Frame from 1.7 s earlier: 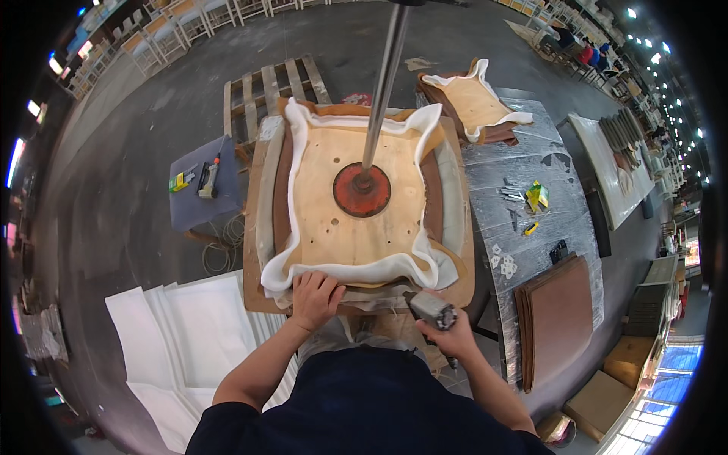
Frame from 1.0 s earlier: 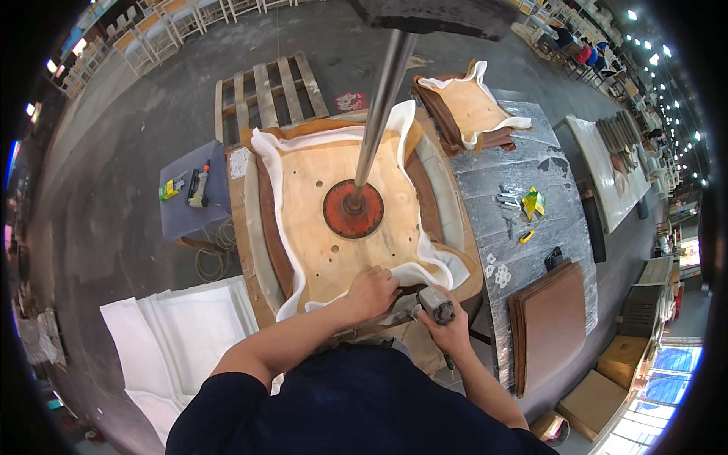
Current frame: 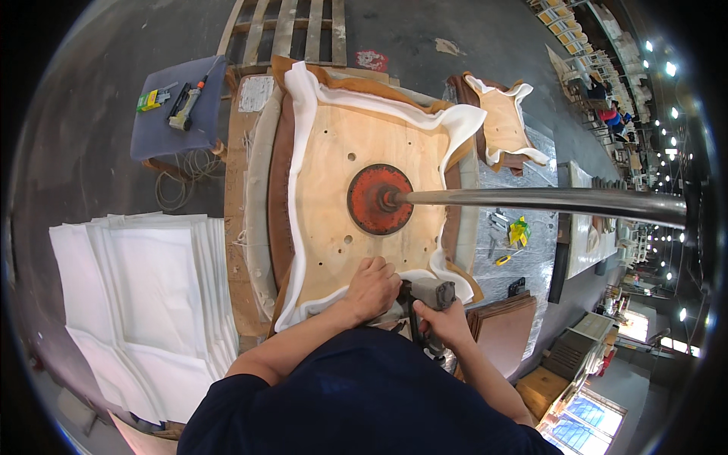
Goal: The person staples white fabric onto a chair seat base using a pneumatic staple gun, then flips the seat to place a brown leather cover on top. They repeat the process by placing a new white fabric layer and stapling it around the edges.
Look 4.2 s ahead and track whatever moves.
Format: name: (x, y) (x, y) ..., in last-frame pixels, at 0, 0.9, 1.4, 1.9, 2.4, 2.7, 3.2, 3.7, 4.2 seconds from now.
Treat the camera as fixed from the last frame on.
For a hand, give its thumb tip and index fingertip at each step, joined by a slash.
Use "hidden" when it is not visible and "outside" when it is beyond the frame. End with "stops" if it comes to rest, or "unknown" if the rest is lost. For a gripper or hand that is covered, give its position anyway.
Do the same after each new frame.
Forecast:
grey pneumatic staple gun: (430, 297) (424, 286) (420, 309) (431, 307) (402, 306) (398, 303) (431, 317) (434, 285) (431, 275)
left hand: (399, 286)/(393, 286) (395, 278)/(392, 275) (353, 301)/(349, 289) (363, 301)/(356, 297) (369, 298)/(364, 295) (371, 300)/(367, 296) (388, 292)/(388, 277) (406, 278)/(401, 271) (405, 280)/(402, 270)
right hand: (414, 301)/(419, 304) (408, 294)/(415, 288) (401, 314)/(421, 287) (411, 312)/(430, 287) (382, 315)/(388, 318) (379, 308)/(387, 312) (413, 321)/(417, 313) (420, 296)/(428, 287) (416, 288)/(430, 284)

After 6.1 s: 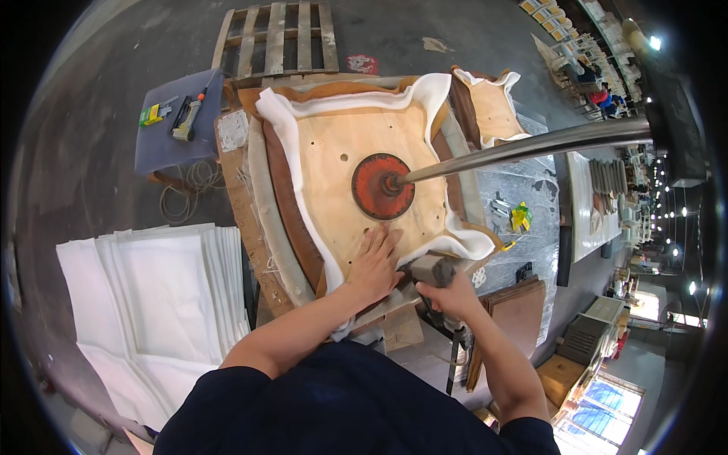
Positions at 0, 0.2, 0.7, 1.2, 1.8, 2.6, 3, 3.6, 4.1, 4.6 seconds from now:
grey pneumatic staple gun: (431, 272) (427, 271) (431, 269) (423, 279) (425, 284) (420, 279) (460, 263) (378, 360) (426, 323) (424, 325)
brown leather seat with plywood base: (372, 191) (371, 190) (373, 190) (370, 192) (372, 191) (368, 193) (367, 203) (374, 205) (383, 203) (375, 198)
left hand: (399, 275)/(395, 249) (397, 272)/(396, 246) (394, 272)/(394, 248) (393, 268)/(394, 250) (391, 271)/(394, 251) (313, 238)/(314, 228) (263, 208)/(268, 201) (299, 271)/(293, 258) (343, 299)/(339, 289) (396, 296)/(394, 289)
right hand: (416, 284)/(422, 276) (412, 285)/(419, 277) (414, 281)/(421, 278) (407, 291)/(415, 288) (409, 294)/(416, 289) (412, 284)/(427, 252) (445, 271)/(467, 239) (364, 369)/(379, 336) (409, 324)/(433, 305) (408, 325)/(433, 305)

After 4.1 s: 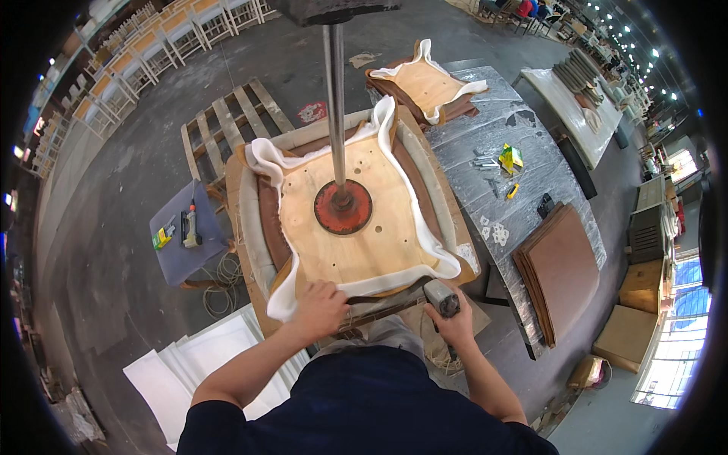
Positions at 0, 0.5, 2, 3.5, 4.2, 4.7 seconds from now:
grey pneumatic staple gun: (441, 299) (438, 301) (437, 261) (404, 276) (451, 255) (444, 243)
left hand: (352, 310)/(345, 302) (405, 288)/(399, 282) (389, 255)/(385, 257) (384, 280)/(378, 285) (414, 259)/(401, 244) (416, 249)/(411, 245)
right hand: (425, 307)/(440, 279) (423, 308)/(438, 279) (420, 275)/(429, 263) (390, 287)/(397, 280) (436, 268)/(440, 243) (431, 256)/(437, 252)

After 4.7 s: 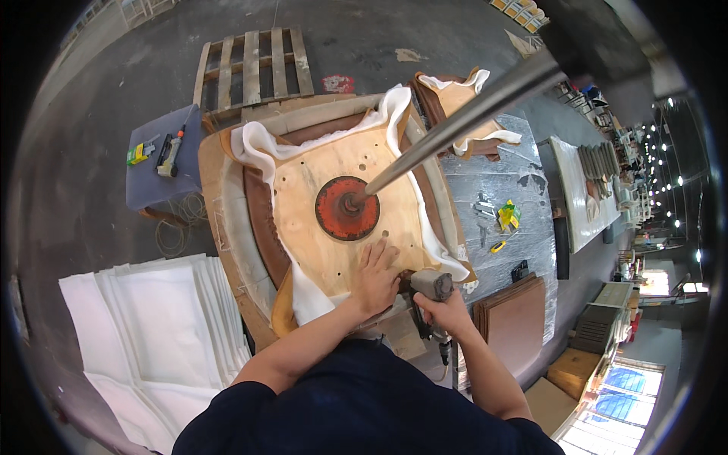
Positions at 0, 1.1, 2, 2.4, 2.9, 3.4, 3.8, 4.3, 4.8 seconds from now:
grey pneumatic staple gun: (430, 287) (420, 282) (415, 285) (412, 285) (409, 289) (411, 284) (405, 288) (403, 289) (396, 290)
left hand: (399, 280)/(396, 273) (393, 285)/(386, 276) (388, 286)/(382, 275) (387, 284)/(383, 273) (383, 283)/(378, 273) (377, 281)/(374, 275) (383, 280)/(379, 273) (375, 275)/(376, 274) (377, 278)/(378, 271)
right hand: (413, 296)/(419, 292) (405, 291)/(412, 284) (402, 295)/(408, 292) (398, 294)/(405, 289) (397, 299)/(405, 299) (395, 295)/(404, 293) (392, 300)/(401, 298) (390, 300)/(399, 300) (380, 303)/(391, 294)

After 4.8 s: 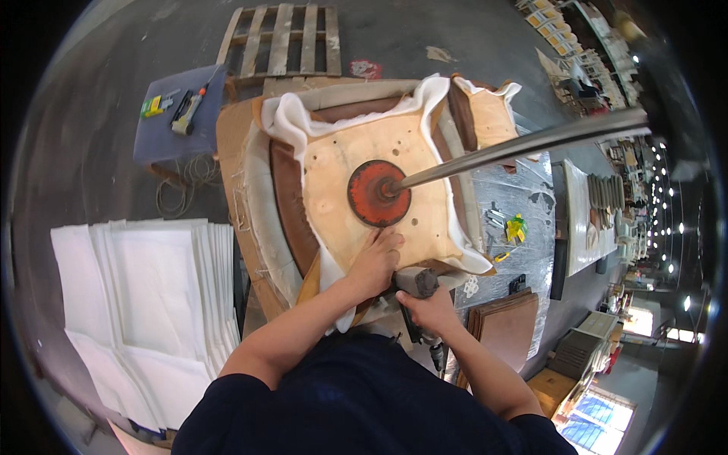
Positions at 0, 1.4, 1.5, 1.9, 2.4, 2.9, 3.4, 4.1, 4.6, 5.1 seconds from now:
grey pneumatic staple gun: (415, 283) (480, 288) (482, 281) (480, 273) (490, 283) stops
brown leather seat with plywood base: (374, 198) (369, 198) (366, 198) (358, 208) (368, 201) (377, 199) (377, 200) (385, 207) (370, 210) (359, 203)
padded seat mould on swivel board: (362, 205) (362, 205) (362, 205) (362, 205) (362, 205) (357, 198) (356, 198) (359, 200) (367, 224) (354, 215)
left hand: (393, 269)/(396, 262) (377, 319)/(395, 292) (375, 318)/(395, 292) (377, 312)/(399, 289) (381, 311)/(387, 286) (378, 287)/(378, 262) (373, 288)/(377, 266) (349, 277)/(351, 252) (321, 293)/(287, 271) (300, 295)/(279, 282)
right hand: (396, 294)/(406, 287) (477, 274)/(479, 275) (481, 270)/(481, 272) (487, 276)/(485, 277) (461, 239)/(459, 234) (452, 238)/(464, 231) (451, 241)/(463, 234) (439, 266)/(454, 260) (466, 244)/(474, 235) (456, 220)/(462, 210)

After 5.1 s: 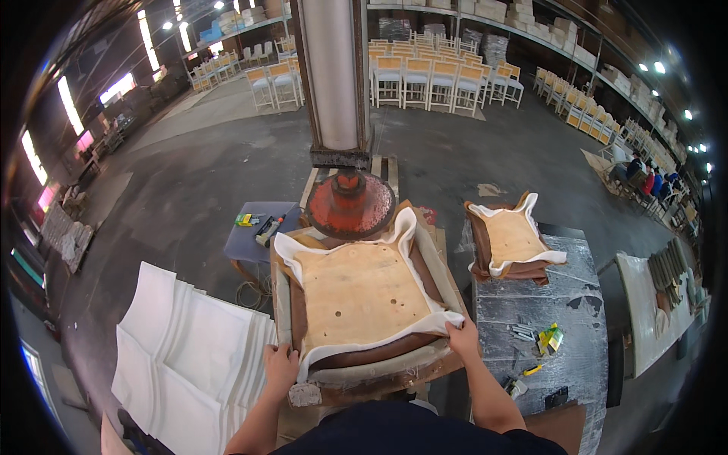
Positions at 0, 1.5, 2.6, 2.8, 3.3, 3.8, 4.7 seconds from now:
brown leather seat with plywood base: (358, 296) (419, 334) (421, 325) (420, 323) (422, 321) (421, 319) (509, 322)
padded seat mould on swivel board: (363, 311) (400, 254) (400, 254) (400, 254) (400, 254) (400, 254) (393, 275)
left hand: (303, 348)/(294, 338) (355, 361)/(363, 312) (364, 271)/(357, 274) (362, 270)/(358, 273) (349, 345)/(332, 320) (361, 293)/(369, 303) (434, 342)/(433, 317)
right hand: (451, 319)/(460, 312) (605, 341)/(597, 321) (396, 274)/(411, 255) (459, 265)/(473, 258) (475, 366)/(491, 359) (503, 362)/(492, 358) (538, 380)/(528, 369)

